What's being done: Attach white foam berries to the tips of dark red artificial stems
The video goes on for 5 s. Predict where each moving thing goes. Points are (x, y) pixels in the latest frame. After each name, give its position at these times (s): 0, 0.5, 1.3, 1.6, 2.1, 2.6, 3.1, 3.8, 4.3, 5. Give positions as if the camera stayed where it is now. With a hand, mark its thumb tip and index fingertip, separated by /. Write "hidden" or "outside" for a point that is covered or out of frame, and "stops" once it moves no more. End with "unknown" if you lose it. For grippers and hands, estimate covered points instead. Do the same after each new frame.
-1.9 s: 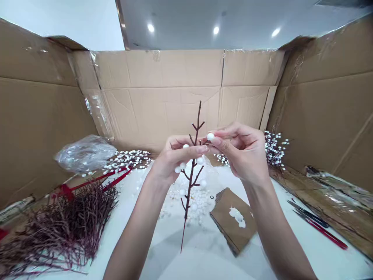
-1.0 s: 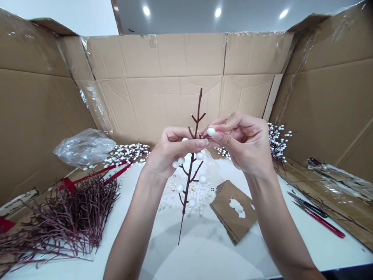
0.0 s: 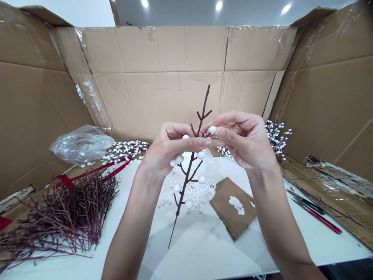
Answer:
dark red branched stem: (192, 157) (192, 159) (193, 156) (194, 156) (199, 154) (196, 143) (195, 146) (192, 153) (192, 156) (190, 158)
white foam berry: (213, 130) (211, 133) (209, 131) (210, 132) (213, 129) (211, 119) (212, 123) (212, 127) (211, 130) (208, 133)
white foam berry: hidden hidden hidden hidden hidden (231, 119) (223, 113) (210, 120) (207, 123) (205, 126)
left hand: (212, 146)/(198, 151) (211, 147)/(196, 154) (216, 143)/(200, 148) (216, 144)/(202, 148) (217, 141)/(205, 146) (205, 117)/(207, 133) (205, 120)/(206, 139) (209, 122)/(205, 143) (207, 123)/(205, 142) (206, 122)/(206, 139)
right hand: (211, 133)/(212, 128) (210, 135)/(216, 134) (208, 136)/(215, 135) (208, 137)/(215, 135) (211, 134)/(217, 130) (224, 122)/(230, 114) (220, 117)/(227, 111) (213, 123)/(212, 118) (210, 125)/(209, 122) (207, 128)/(206, 126)

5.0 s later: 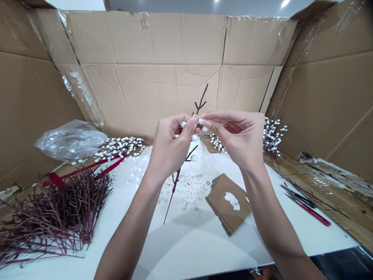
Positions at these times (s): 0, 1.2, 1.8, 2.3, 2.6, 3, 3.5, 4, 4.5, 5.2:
dark red branched stem: (185, 156) (197, 145) (197, 146) (191, 144) (193, 142) (193, 139) (201, 136) (198, 137) (201, 143) (197, 144)
white foam berry: (205, 129) hidden (207, 128) (200, 119) (198, 117) (196, 113) (205, 108) (204, 108) (207, 116) (202, 119)
white foam berry: (201, 121) (203, 131) (200, 128) (193, 119) (193, 117) (191, 114) (201, 108) (197, 109) (202, 116) (197, 120)
left hand: (202, 117)/(202, 135) (205, 127)/(201, 124) (202, 123)/(198, 124) (195, 111)/(191, 115) (195, 109)/(190, 113) (192, 106)/(184, 109) (202, 114)/(198, 113) (202, 120)/(196, 111) (210, 129)/(199, 117) (207, 133)/(188, 125)
right hand: (203, 124)/(202, 121) (205, 132)/(204, 128) (213, 121)/(211, 116) (199, 130)/(200, 116) (180, 142)/(193, 115) (184, 140)/(191, 108) (191, 132)/(200, 105) (193, 132)/(198, 105) (207, 114)/(209, 115) (203, 119)/(204, 118)

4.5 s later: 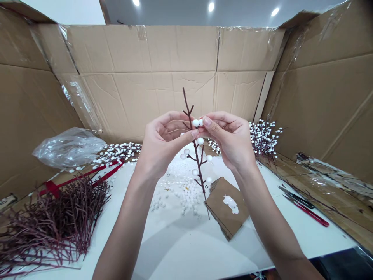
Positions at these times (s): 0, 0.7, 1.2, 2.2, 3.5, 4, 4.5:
dark red branched stem: (196, 148) (192, 149) (193, 149) (192, 149) (173, 134) (171, 137) (165, 148)
white foam berry: (201, 122) (196, 125) (196, 125) (193, 124) (164, 107) (165, 112) (166, 119)
white foam berry: (196, 123) (192, 127) (191, 126) (188, 125) (158, 108) (160, 113) (161, 117)
left hand: (203, 135)/(193, 124) (201, 138)/(183, 131) (201, 136)/(180, 136) (198, 134)/(173, 137) (171, 115)/(150, 110) (159, 107)/(159, 114) (160, 111)/(159, 116)
right hand: (201, 121)/(203, 121) (197, 125)/(198, 124) (197, 126)/(197, 124) (193, 126)/(194, 125) (193, 179)/(201, 178) (189, 182)/(199, 183) (201, 190)/(196, 188)

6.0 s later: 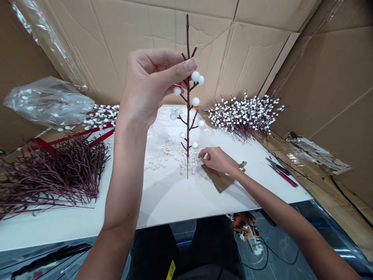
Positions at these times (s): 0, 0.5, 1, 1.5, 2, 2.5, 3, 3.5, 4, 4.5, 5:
dark red branched stem: (188, 107) (191, 109) (191, 109) (192, 110) (192, 114) (194, 110) (194, 114) (195, 116) (199, 116) stops
white foam berry: (201, 79) (204, 83) (205, 83) (205, 84) (206, 89) (210, 89) (210, 87) hidden hidden hidden hidden
white foam berry: (195, 76) (199, 80) (199, 80) (200, 81) (201, 87) (204, 89) (204, 87) (206, 89) (211, 91) (208, 94) (208, 95)
white foam berry: hidden hidden hidden hidden hidden hidden (218, 96) (222, 52) (220, 62) (215, 69) (212, 73)
left hand: (196, 68)/(195, 72) (201, 71)/(199, 76) (201, 72)/(199, 77) (203, 72)/(200, 74) (202, 81)/(198, 82) (208, 83)/(204, 81) (207, 80)/(200, 80) (212, 79)/(201, 85) (218, 82)/(207, 90) (214, 87)/(208, 91) (216, 86)/(208, 91)
right hand: (203, 158)/(200, 160) (194, 165)/(195, 164) (193, 163)/(193, 164) (192, 161)/(195, 164) (190, 162)/(194, 165) (193, 161)/(196, 162) (215, 97)/(214, 97) (226, 50)/(224, 58) (222, 62)/(222, 64) (217, 65)/(215, 73) (211, 69)/(213, 77)

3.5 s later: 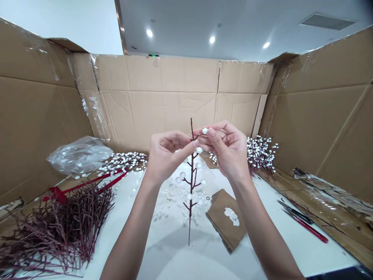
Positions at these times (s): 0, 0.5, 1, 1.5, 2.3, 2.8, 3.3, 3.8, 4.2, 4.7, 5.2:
dark red branched stem: (192, 169) (196, 168) (196, 167) (196, 167) (205, 166) (202, 161) (207, 165) (203, 163) (197, 162) (193, 164) (193, 164)
white foam berry: (199, 150) (202, 151) (202, 151) (202, 152) (209, 150) (207, 145) (210, 145) (207, 146) (202, 148) stops
white foam berry: (205, 131) (205, 135) (203, 137) (202, 139) (206, 137) (209, 132) (211, 132) (208, 134) (203, 136) (201, 138) (201, 139)
left hand: (202, 144)/(195, 148) (206, 145)/(200, 150) (205, 146)/(202, 149) (206, 146)/(201, 149) (211, 149)/(207, 148) (209, 140)/(204, 142) (208, 146)/(205, 143) (209, 145)/(206, 144) (205, 143)/(203, 143) (203, 144)/(201, 145) (203, 143)/(201, 146)
right hand: (207, 130)/(207, 133) (207, 135)/(207, 136) (204, 136)/(205, 138) (201, 138)/(203, 141) (208, 137)/(208, 138) (209, 132)/(210, 131) (211, 132)/(212, 131) (209, 134)/(209, 135) (202, 138)/(202, 137) stops

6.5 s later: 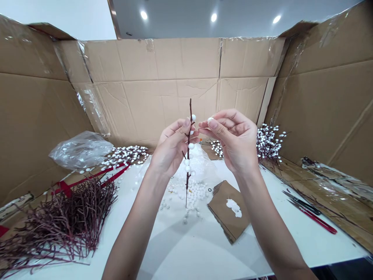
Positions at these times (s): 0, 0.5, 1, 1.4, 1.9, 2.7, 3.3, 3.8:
dark red branched stem: (188, 152) (186, 151) (184, 151) (185, 151) (186, 152) (186, 152) (186, 153) (165, 142)
white foam berry: (194, 117) (192, 117) (190, 118) (189, 118) (190, 118) (190, 118) (190, 119) (160, 104)
white foam berry: (210, 121) (203, 121) (201, 124) (199, 124) (197, 125) (196, 125) (195, 126) (163, 111)
left hand: (192, 119)/(192, 123) (194, 120)/(195, 130) (196, 123)/(196, 130) (195, 122)/(196, 129) (195, 123)/(197, 129) (193, 120)/(196, 128) (194, 121)/(195, 132) (157, 105)/(161, 115)
right hand: (207, 122)/(214, 121) (202, 125)/(204, 118) (201, 128)/(202, 121) (199, 128)/(200, 123) (197, 129)/(198, 123) (196, 128)/(197, 124) (194, 130)/(194, 125) (206, 120)/(200, 120)

